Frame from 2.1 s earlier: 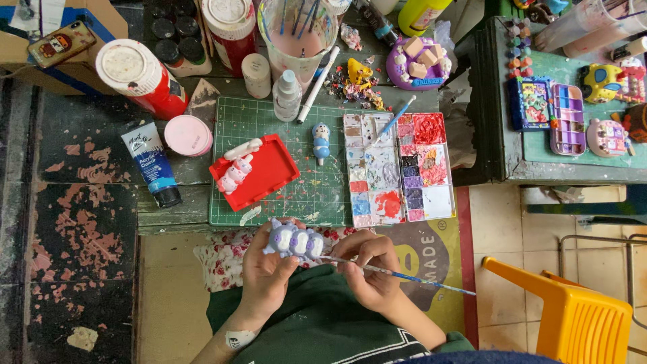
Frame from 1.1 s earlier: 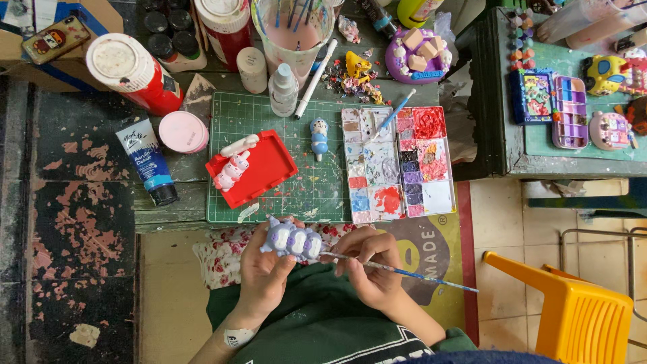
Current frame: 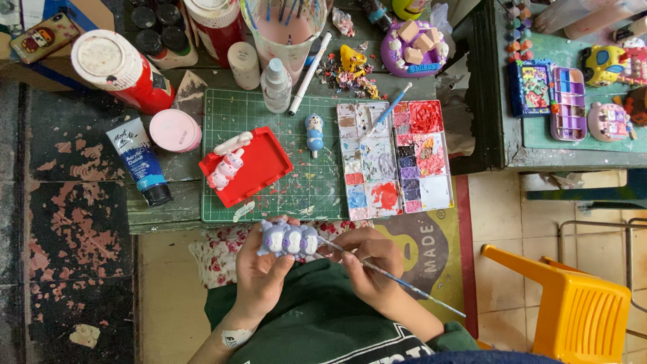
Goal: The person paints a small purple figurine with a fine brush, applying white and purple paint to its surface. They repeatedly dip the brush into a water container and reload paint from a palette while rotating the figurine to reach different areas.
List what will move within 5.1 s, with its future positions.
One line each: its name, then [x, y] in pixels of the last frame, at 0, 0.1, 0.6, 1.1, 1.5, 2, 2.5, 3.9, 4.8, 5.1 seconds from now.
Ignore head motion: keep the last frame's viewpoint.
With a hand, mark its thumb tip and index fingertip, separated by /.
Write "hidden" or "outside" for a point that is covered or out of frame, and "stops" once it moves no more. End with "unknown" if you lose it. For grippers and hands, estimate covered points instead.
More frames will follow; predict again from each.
thin blue paint-stained brush: [390, 276] [391, 277] [393, 280] [394, 283] [394, 285] [424, 251] [390, 263] [388, 276] stops
left hand: [290, 255]/[282, 219] [291, 255]/[282, 219] [291, 255]/[283, 219] [292, 255]/[284, 219] [291, 255]/[283, 220] [282, 247]/[279, 211] [276, 247]/[288, 215] [280, 249]/[293, 216] stops
right hand: [347, 251]/[359, 250] [346, 251]/[358, 249] [347, 254]/[360, 251] [346, 254]/[358, 254] [345, 257]/[359, 257] [382, 232]/[395, 232] [342, 250]/[351, 245] [332, 258]/[344, 254] stops

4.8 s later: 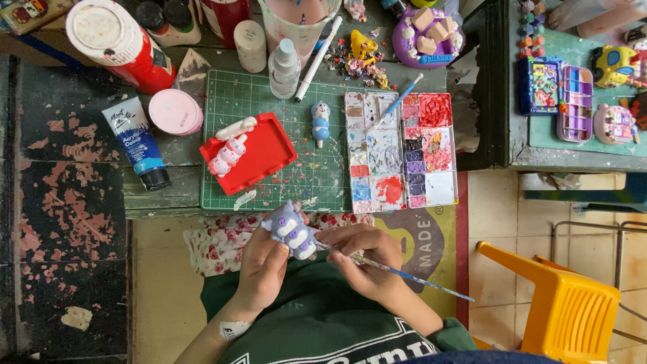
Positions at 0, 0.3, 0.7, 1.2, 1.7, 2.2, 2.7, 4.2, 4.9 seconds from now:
purple and white figurine: [292, 232] [291, 232] [290, 232] [288, 228] [294, 241] [295, 249] [294, 250] [293, 251] [293, 237]
thin blue paint-stained brush: [393, 271] [394, 271] [396, 273] [407, 258] [392, 265] [393, 266] [393, 265] [397, 257] [385, 255]
left hand: [281, 245]/[290, 209] [282, 243]/[291, 209] [281, 245]/[289, 210] [287, 245]/[280, 204] [304, 257]/[273, 229] [309, 263]/[271, 240] [308, 266]/[270, 240] [303, 266]/[268, 240] [307, 249]/[263, 238]
right hand: [334, 252]/[348, 248] [335, 252]/[348, 248] [335, 253]/[348, 249] [351, 241]/[366, 237] [341, 258]/[357, 253] [340, 257]/[355, 254] [341, 255]/[354, 252] [352, 251]/[364, 246] [338, 249]/[351, 245]

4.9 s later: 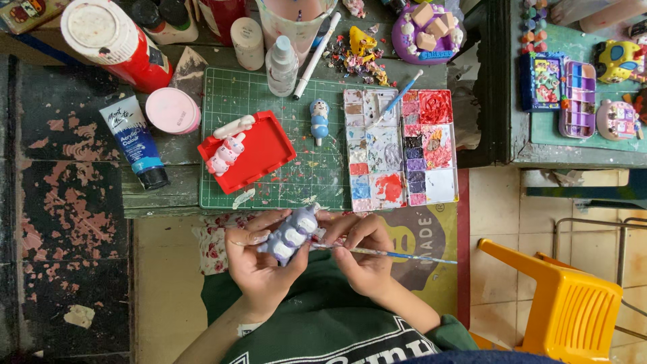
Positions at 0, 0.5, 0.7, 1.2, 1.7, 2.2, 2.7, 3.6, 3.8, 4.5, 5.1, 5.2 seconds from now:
purple and white figurine: [292, 235] [293, 238] [293, 239] [293, 239] [294, 240] [294, 240] [294, 241] [291, 219] [289, 218] [293, 220] stops
thin blue paint-stained brush: [384, 253] [381, 252] [381, 252] [382, 252] [383, 253] [385, 253] [387, 253] [399, 238] [396, 236] [382, 239] [388, 237] [388, 239]
left hand: [306, 247]/[262, 236] [311, 250]/[263, 244] [309, 251]/[261, 244] [311, 250]/[262, 244] [312, 251]/[262, 245] [311, 253]/[262, 246] [312, 253]/[262, 246] [288, 234]/[272, 180] [278, 227]/[268, 173] [268, 221]/[284, 170] [283, 227]/[282, 176] [282, 226]/[282, 178]
right hand: [337, 247]/[350, 243] [333, 243]/[348, 239] [333, 243]/[348, 239] [332, 242]/[347, 238] [334, 242]/[349, 238] [336, 242]/[351, 238] [340, 242]/[354, 237] [361, 223]/[370, 222] [356, 225]/[363, 224] [343, 238]/[352, 233] stops

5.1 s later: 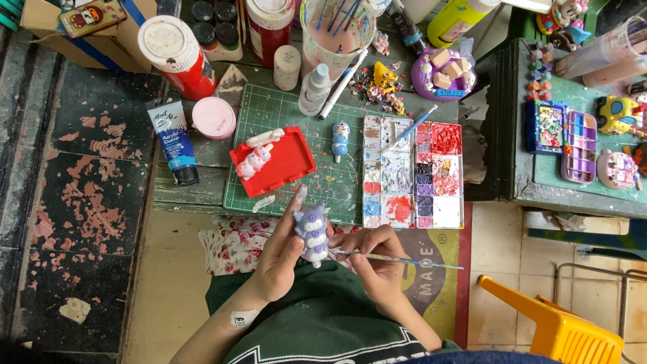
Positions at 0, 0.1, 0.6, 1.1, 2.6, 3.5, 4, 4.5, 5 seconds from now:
purple and white figurine: [312, 235] [312, 235] [312, 236] [313, 239] [315, 254] [314, 253] stops
thin blue paint-stained brush: [395, 259] [396, 261] [396, 261] [397, 261] [393, 277] stops
left hand: [298, 239]/[301, 191] [297, 237]/[301, 193] [297, 239]/[300, 194] [295, 241]/[303, 195] [299, 255]/[311, 208] [297, 252]/[312, 206] stops
right hand: [354, 254]/[366, 248] [352, 256]/[365, 251] [353, 255]/[366, 252] [355, 253]/[367, 248] [347, 265]/[360, 261] stops

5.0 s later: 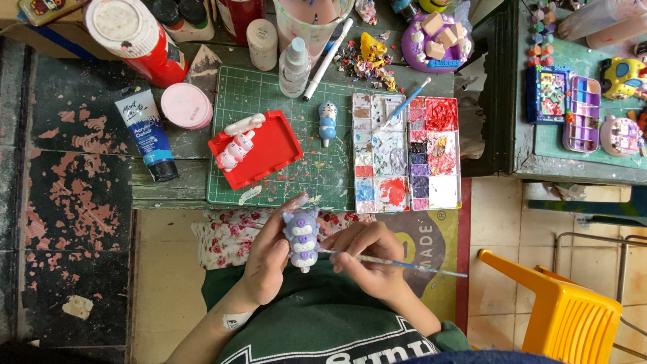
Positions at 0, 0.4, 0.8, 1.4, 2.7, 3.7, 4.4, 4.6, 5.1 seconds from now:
purple and white figurine: [302, 239] [295, 234] [275, 223] [268, 221] [284, 230] [316, 241] stops
thin blue paint-stained brush: [392, 263] [430, 242] [445, 201] [441, 182] [437, 193] [416, 270] [410, 274] stops
left hand: [285, 239]/[303, 196] [276, 228]/[294, 188] [257, 227]/[272, 186] [247, 224]/[270, 195] [262, 232]/[286, 201] [292, 243]/[319, 211] [300, 247]/[324, 212] stops
right hand: [341, 254]/[354, 251] [390, 206]/[398, 205] [401, 184]/[404, 180] [403, 166]/[411, 166] [406, 176]/[408, 177] [370, 257]/[381, 251] [359, 258]/[375, 253] stops

